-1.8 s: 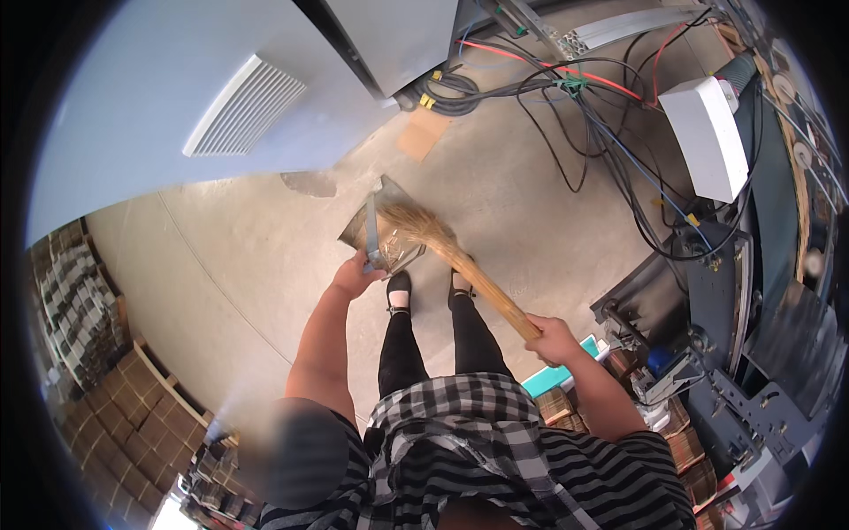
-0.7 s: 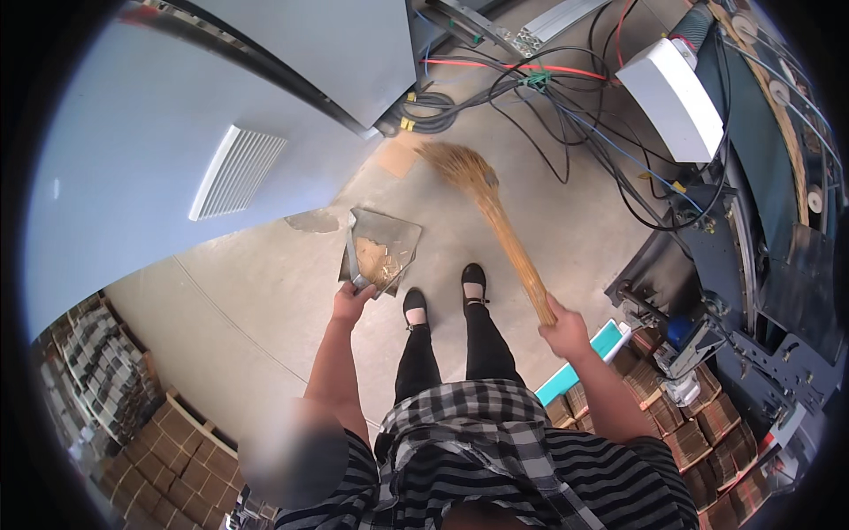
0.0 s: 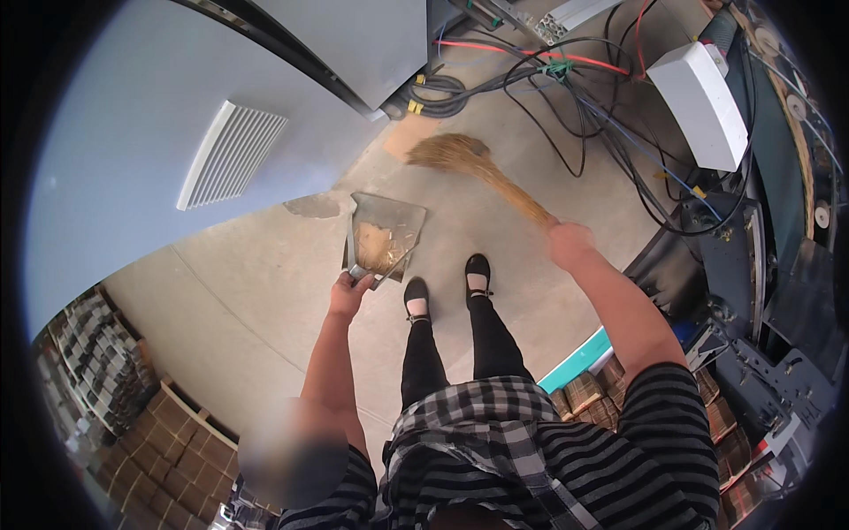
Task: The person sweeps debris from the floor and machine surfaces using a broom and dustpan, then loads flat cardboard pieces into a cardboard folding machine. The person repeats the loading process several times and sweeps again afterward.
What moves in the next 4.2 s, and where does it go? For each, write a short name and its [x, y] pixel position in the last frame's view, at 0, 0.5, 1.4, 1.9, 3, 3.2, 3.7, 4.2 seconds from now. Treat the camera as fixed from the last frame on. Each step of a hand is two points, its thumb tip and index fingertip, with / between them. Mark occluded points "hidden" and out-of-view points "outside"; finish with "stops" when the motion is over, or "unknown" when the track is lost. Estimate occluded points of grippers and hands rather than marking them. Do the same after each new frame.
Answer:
straw hand broom: [490, 176] [527, 242] [587, 358] [557, 299] [632, 94] [663, 76] outside outside
long-handled metal dustpan: [385, 237] [389, 238] [429, 244] [387, 298] [378, 226] [381, 218] [386, 215] [413, 203]
left hand: [370, 277]/[363, 279] [364, 278]/[357, 281] [352, 301]/[344, 311] [332, 358]/[330, 367] [318, 289]/[311, 297] [324, 268]/[321, 281] [347, 271]/[342, 291] [348, 275]/[342, 294]
right hand: [556, 238]/[556, 228] [533, 328]/[535, 312] [568, 402]/[574, 410] [569, 357]/[572, 358] [611, 317]/[612, 303] [634, 227]/[634, 219] [644, 24]/[644, 31] [610, 3]/[615, 14]

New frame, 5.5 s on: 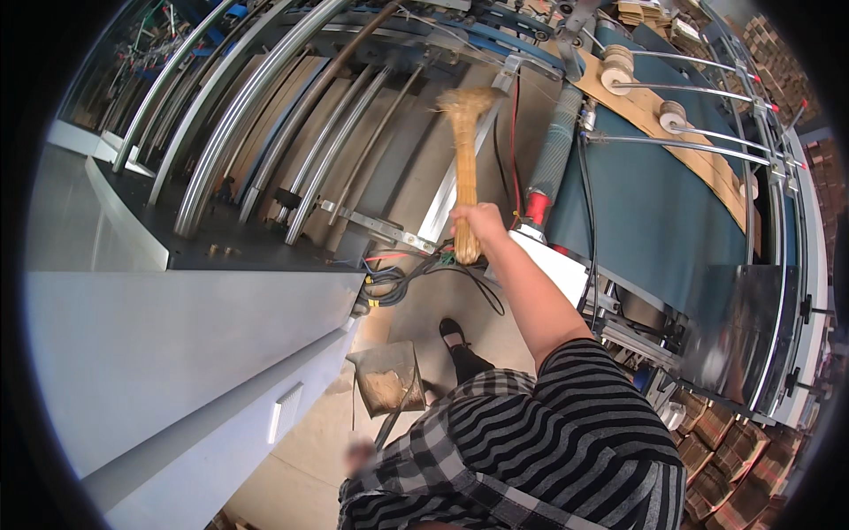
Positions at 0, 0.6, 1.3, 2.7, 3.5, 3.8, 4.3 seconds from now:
straw hand broom: [466, 166] [465, 239] [475, 175] [422, 355] [456, 147] [486, 138] [493, 173]
long-handled metal dustpan: [387, 379] [379, 385] [373, 393] [387, 402] [386, 454] [388, 423] [382, 384]
left hand: [356, 443]/[354, 439] [364, 444]/[366, 452] [361, 452]/[363, 456] [382, 458]/[384, 461] [382, 456]/[381, 462] [379, 450]/[378, 456] [373, 442]/[371, 448]
right hand: [453, 213]/[455, 216] [459, 308]/[463, 306] [461, 221]/[462, 226] [470, 407]/[462, 408] [492, 196]/[491, 198] [527, 203]/[517, 205] [527, 254]/[523, 251]

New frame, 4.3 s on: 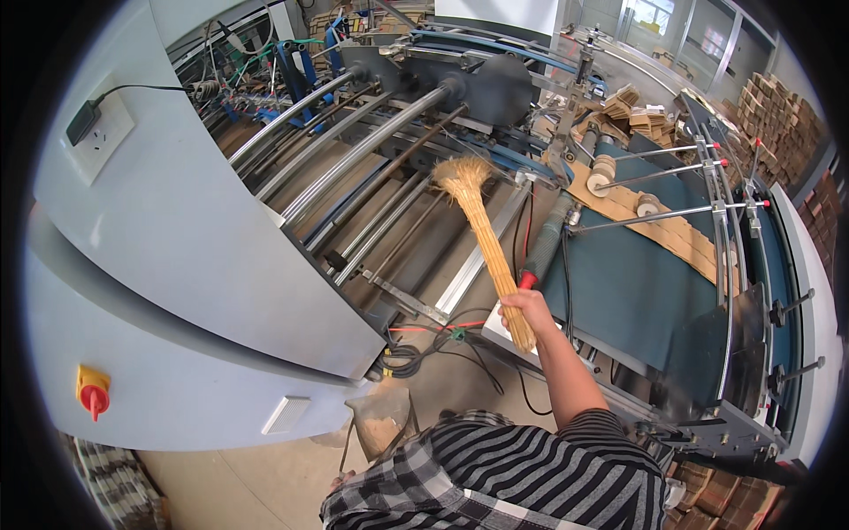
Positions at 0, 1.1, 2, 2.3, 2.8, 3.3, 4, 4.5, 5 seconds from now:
straw hand broom: [487, 241] [471, 263] [463, 228] [502, 249] [465, 335] [416, 449] [422, 455] hidden hidden
long-handled metal dustpan: [381, 421] [372, 457] [384, 450] [383, 447] [370, 472] [360, 511] [339, 529] [275, 524] [188, 456]
left hand: [358, 470]/[354, 477] [353, 501]/[352, 508] [358, 492]/[356, 499] [362, 495]/[360, 502] [352, 514]/[355, 519] outside outside outside [185, 467]/[193, 476]
right hand: [506, 298]/[506, 300] [484, 313]/[485, 316] [479, 271]/[479, 274] [510, 289]/[505, 292] [469, 355]/[468, 361] [439, 469]/[443, 473] [457, 473]/[464, 463] [331, 417]/[336, 412] [280, 423]/[289, 421]

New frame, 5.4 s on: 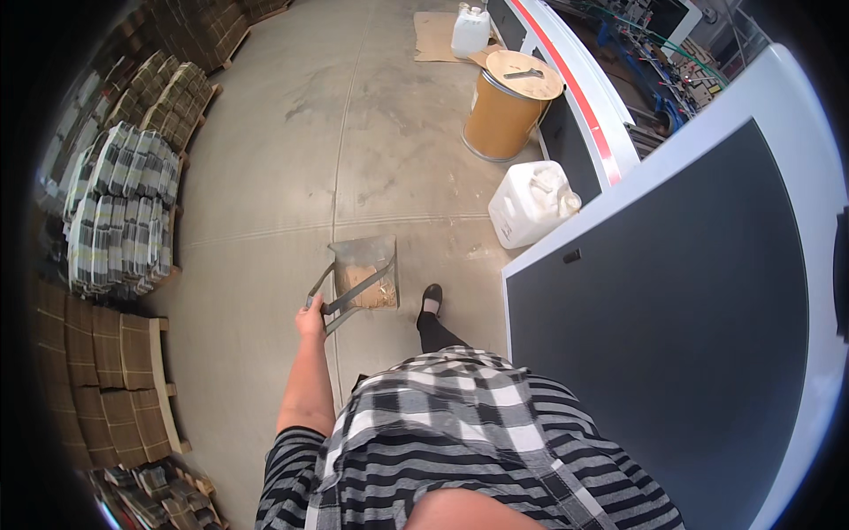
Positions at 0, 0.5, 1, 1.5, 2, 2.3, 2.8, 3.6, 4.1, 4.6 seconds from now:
straw hand broom: hidden [473, 198] [469, 150] [424, 119] [446, 47] [453, 35] [446, 18] outside outside outside
long-handled metal dustpan: [365, 273] [351, 200] [387, 137] [386, 128] [370, 86] [361, 67] [371, 26] outside outside outside
left hand: [320, 296]/[319, 306] [318, 203]/[312, 213] [392, 146]/[381, 150] [380, 130]/[368, 137] [345, 89]/[337, 97] [341, 66]/[335, 74] [353, 23]/[352, 29] outside outside outside
right hand: [538, 412]/[539, 411] [485, 236]/[484, 234] [459, 168]/[462, 169] [460, 124]/[455, 126] [448, 52]/[448, 56] [456, 40]/[457, 45] [458, 22]/[459, 27] outside outside outside

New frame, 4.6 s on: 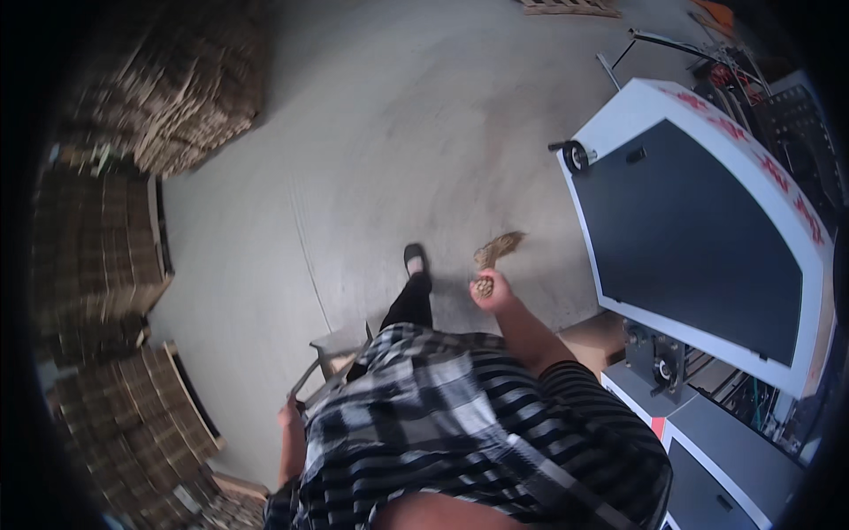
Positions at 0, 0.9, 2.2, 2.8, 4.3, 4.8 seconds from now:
straw hand broom: [487, 265] [520, 86] [678, 75] [682, 71] [738, 99] [742, 100]
long-handled metal dustpan: [344, 352] [369, 47] outside [671, 17] [733, 87] [740, 82]
left hand: [292, 382]/[298, 393] [296, 58]/[291, 65] outside outside [729, 87]/[727, 87] [756, 59]/[756, 58]
right hand: [487, 270]/[490, 277] [515, 62]/[514, 63] [666, 57]/[664, 59] [685, 54]/[684, 56] [746, 98]/[743, 95] [776, 110]/[774, 116]

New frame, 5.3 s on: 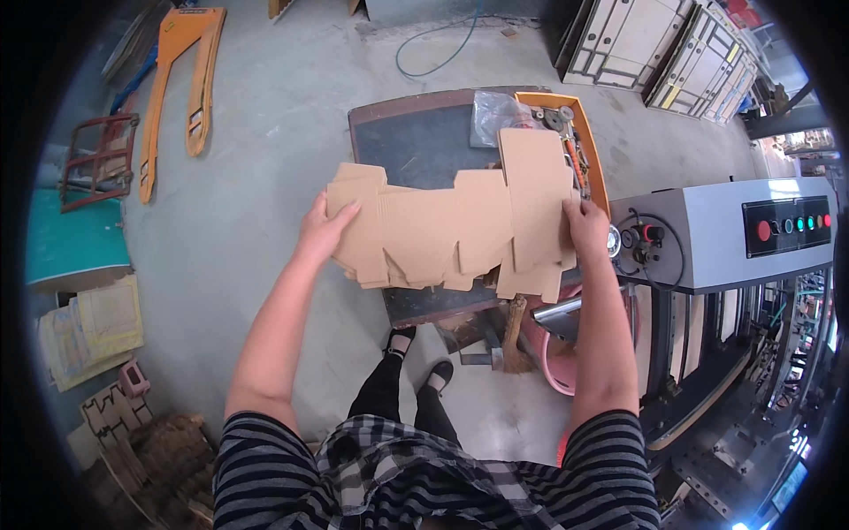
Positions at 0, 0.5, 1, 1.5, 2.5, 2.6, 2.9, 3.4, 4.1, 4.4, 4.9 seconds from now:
stack of flat cardboard box blanks: [454, 223] [446, 237] [459, 228] [470, 225] [467, 254] [468, 252] [471, 256] [478, 249] [484, 245] [719, 410] outside
left hand: [353, 203]/[341, 191] [348, 213]/[341, 198] [350, 211]/[330, 172] [321, 243]/[284, 171] [343, 277]/[316, 189] [343, 279]/[322, 189] [455, 298]/[454, 217] [468, 274]/[464, 214] [470, 278]/[480, 237] outside outside
right hand: [567, 204]/[575, 208] [554, 244]/[560, 243] [570, 257]/[577, 237] [594, 278]/[608, 241] [572, 284]/[587, 240] [573, 285]/[586, 242] [571, 278]/[600, 225] [580, 285]/[585, 251] [505, 272]/[518, 249] [647, 468]/[674, 446] outside

